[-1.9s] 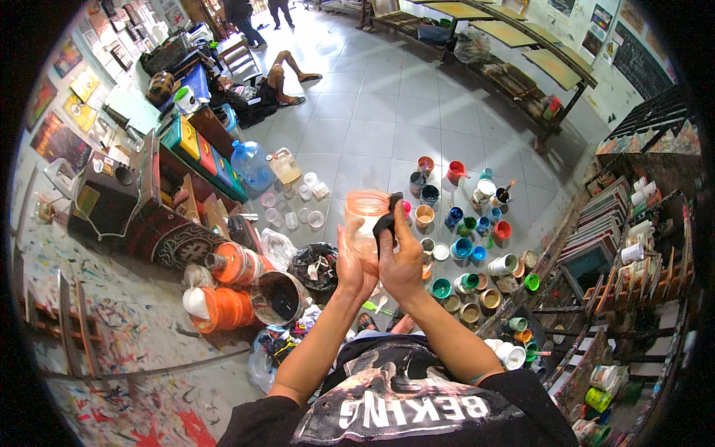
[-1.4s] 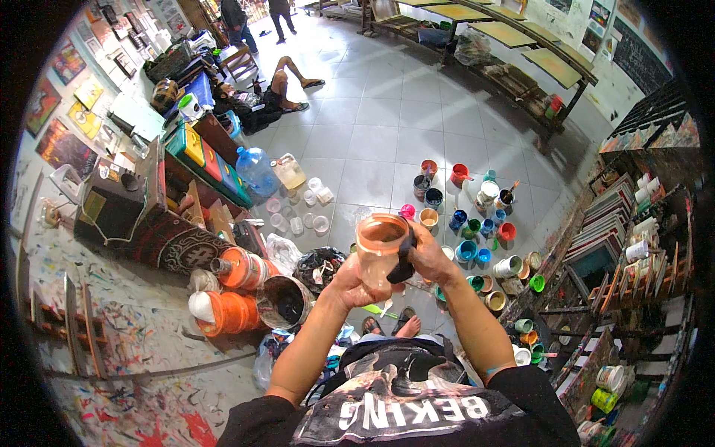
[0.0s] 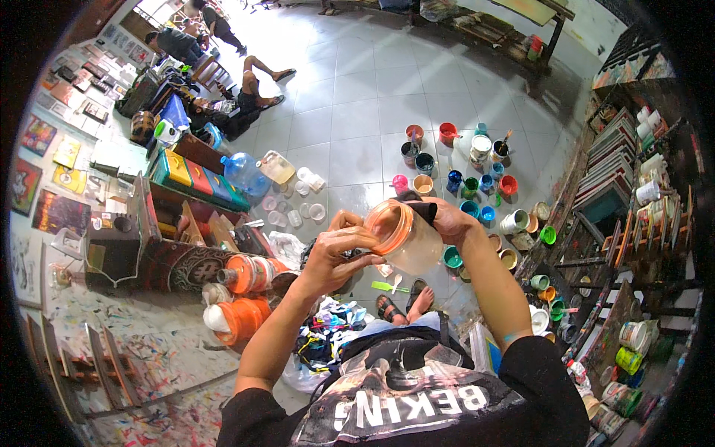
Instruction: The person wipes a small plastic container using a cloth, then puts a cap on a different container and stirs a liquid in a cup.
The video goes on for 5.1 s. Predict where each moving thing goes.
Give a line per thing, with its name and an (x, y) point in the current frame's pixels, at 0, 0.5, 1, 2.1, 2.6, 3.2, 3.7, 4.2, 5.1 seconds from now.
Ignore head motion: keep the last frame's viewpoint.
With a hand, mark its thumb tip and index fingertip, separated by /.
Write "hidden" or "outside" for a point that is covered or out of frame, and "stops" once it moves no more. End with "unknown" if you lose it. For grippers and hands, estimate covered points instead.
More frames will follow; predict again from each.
clear plastic jar with orange rim: (404, 237) (375, 229) hidden (360, 201) (358, 209) (355, 218) (349, 230) (345, 240) (342, 259)
black cloth: (422, 211) (415, 191) (359, 212) (371, 230) (384, 199) hidden hidden (405, 211) (337, 255)
left hand: (381, 264)/(379, 248) (359, 242)/(352, 240) (353, 219)/(354, 226) (357, 225)/(353, 226) (348, 223)/(348, 229) (352, 230)/(352, 233) (381, 252)/(340, 204) (366, 253)/(324, 217) (322, 269)/(327, 220)
right hand: (409, 203)/(389, 207) (407, 195)/(410, 192) (341, 237)/(371, 184) (414, 203)/(363, 190) (409, 180)/(373, 178) (400, 186)/(361, 195) (385, 203)/(348, 208) (418, 216)/(406, 193) (379, 291)/(344, 277)

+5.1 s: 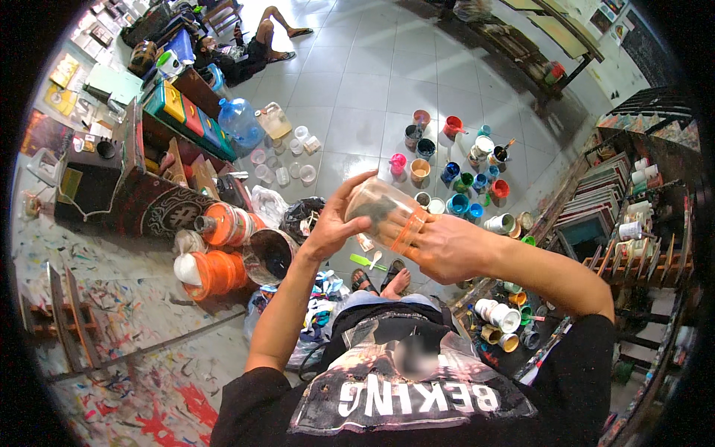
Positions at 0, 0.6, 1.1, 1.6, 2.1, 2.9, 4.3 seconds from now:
clear plastic jar with orange rim: (387, 215) (377, 224) (373, 216) (372, 214) (382, 215) (411, 212) (414, 206)
black cloth: (378, 210) (368, 207) (359, 204) hidden hidden (410, 199) (403, 204)
left hand: (369, 220)/(372, 171) (344, 196)/(374, 183) (335, 178)/(378, 186) (349, 167)/(377, 177) (369, 175)/(391, 177) (389, 173)/(419, 169) (396, 176)/(404, 162)
right hand: (415, 254)/(382, 234) (375, 274)/(352, 232) (367, 270)/(364, 233) (361, 268)/(353, 220) (357, 265)/(356, 208) (384, 280)/(383, 218) (395, 246)/(398, 224)

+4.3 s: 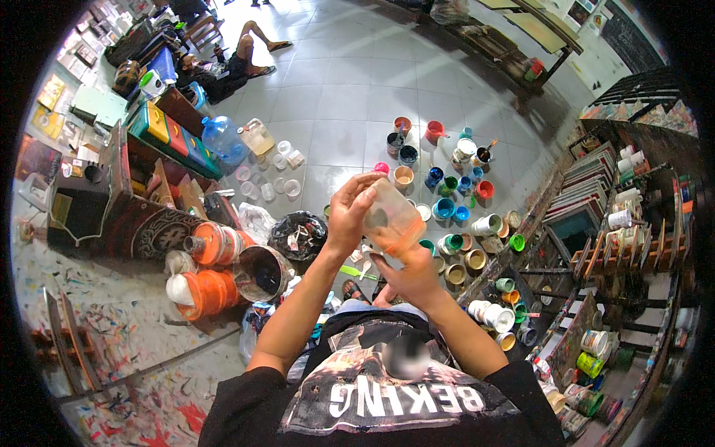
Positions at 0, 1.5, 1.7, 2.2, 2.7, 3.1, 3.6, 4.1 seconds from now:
clear plastic jar with orange rim: (391, 218) (382, 238) (381, 229) (356, 214) (363, 232) (348, 243) (332, 245) (330, 247)
black cloth: (380, 217) (394, 216) (383, 225) (424, 214) (349, 232) hidden hidden hidden
left hand: (370, 190)/(379, 176) (364, 224)/(368, 195) (354, 214)/(358, 184) (319, 190)/(353, 188) (333, 199)/(361, 204) (325, 211)/(355, 218) (310, 219)/(340, 221) (299, 219)/(325, 217)
right hand: (374, 259)/(376, 238) (401, 216)/(387, 221) (401, 222)/(378, 221) (430, 223)/(434, 214) (367, 277)/(375, 240) (341, 285)/(341, 252) (312, 288)/(325, 255) (313, 291)/(325, 268)

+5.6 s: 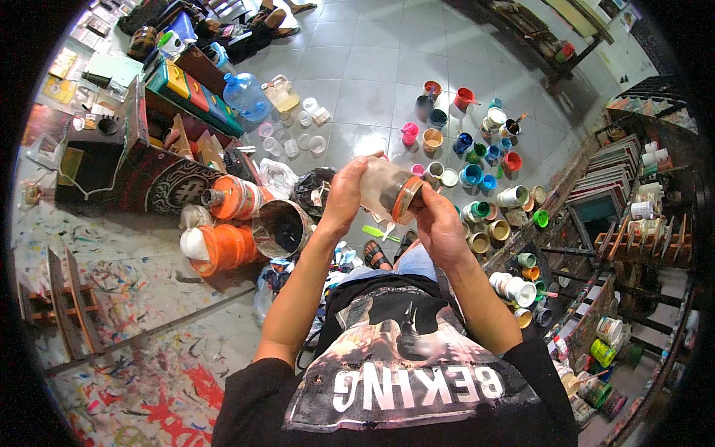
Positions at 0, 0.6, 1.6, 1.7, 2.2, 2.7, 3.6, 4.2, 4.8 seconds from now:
clear plastic jar with orange rim: (390, 190) (376, 182) (379, 178) (379, 179) (381, 177) (374, 177) (362, 165) (364, 177) (364, 183)
black cloth: (400, 196) (423, 188) (402, 202) (400, 204) (405, 196) (391, 201) (394, 177) (389, 183) (388, 191)
left hand: (358, 159)/(379, 155) (340, 158)/(356, 155) (343, 158)/(352, 151) (340, 156)/(348, 148) (348, 158)/(356, 152) (339, 157)/(355, 156) (332, 147)/(330, 133) (333, 158)/(327, 138) (331, 159)/(332, 145)
right hand: (425, 189)/(404, 180) (420, 192)/(422, 187) (403, 192)/(410, 173) (402, 194)/(409, 173) (408, 185)/(420, 167) (394, 192)/(406, 171) (392, 190)/(404, 150) (390, 195)/(405, 153) (390, 201)/(408, 150)

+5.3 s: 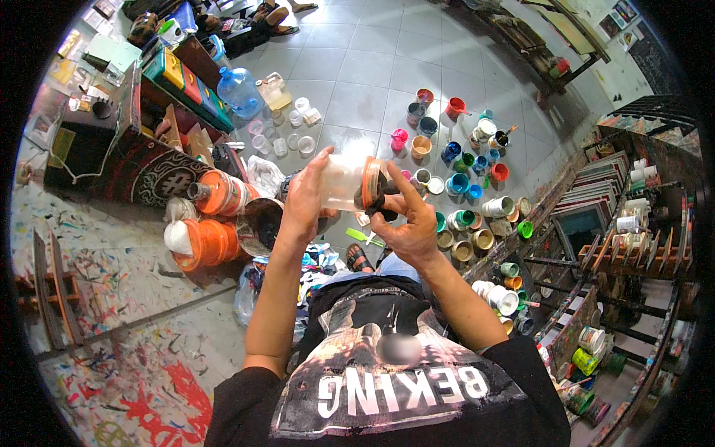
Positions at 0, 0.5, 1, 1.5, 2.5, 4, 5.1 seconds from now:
clear plastic jar with orange rim: (353, 183) (358, 183) (336, 182) (342, 185) (341, 187) (331, 172) (331, 176)
black cloth: (381, 197) (381, 201) (390, 202) (395, 220) (363, 173) (365, 188) (371, 185)
left hand: (319, 154)/(335, 151) (329, 157)/(331, 145) (300, 159)/(316, 155) (306, 162)/(330, 167) (302, 166)/(330, 174) (297, 155)/(319, 157) (313, 161)/(305, 148)
right hand: (377, 217)/(391, 164) (382, 197)/(397, 154) (408, 196)/(407, 190) (388, 188)/(388, 180) (365, 189)/(358, 165) (367, 192)/(368, 187) (358, 190)/(364, 163)

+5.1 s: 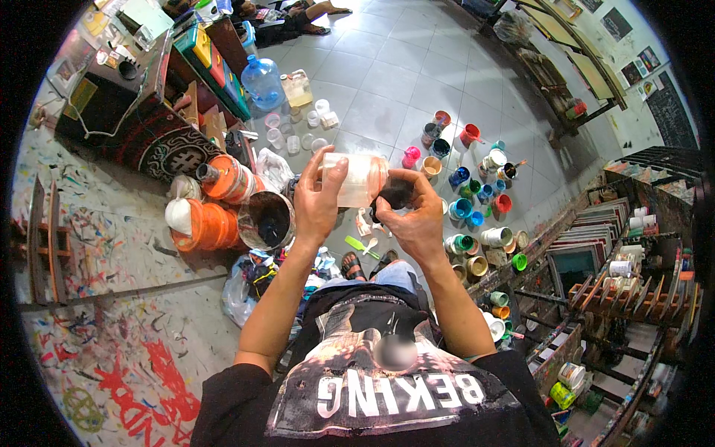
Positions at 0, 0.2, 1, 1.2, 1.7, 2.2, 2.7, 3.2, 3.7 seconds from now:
clear plastic jar with orange rim: (356, 180) (366, 194) (355, 196) (359, 195) (357, 198) (346, 219) (357, 201) (356, 200) (351, 214)
black cloth: (393, 196) (401, 203) (389, 214) (388, 208) (382, 213) (373, 225) (381, 208) (379, 211) (373, 222)
left hand: (343, 163)/(334, 149) (353, 178)/(345, 156) (346, 194)/(341, 157) (340, 181)/(336, 154) (324, 170)/(341, 170) (332, 189)/(352, 207) (337, 184)/(338, 169) (324, 169)/(340, 172) (338, 178)/(363, 196)
right hand: (381, 198)/(390, 173) (391, 192)/(397, 180) (391, 193)/(394, 180) (382, 208)/(391, 183) (368, 228)/(382, 186) (374, 253)/(358, 211) (380, 205)/(400, 160) (370, 224)/(395, 164) (368, 244)/(371, 191)

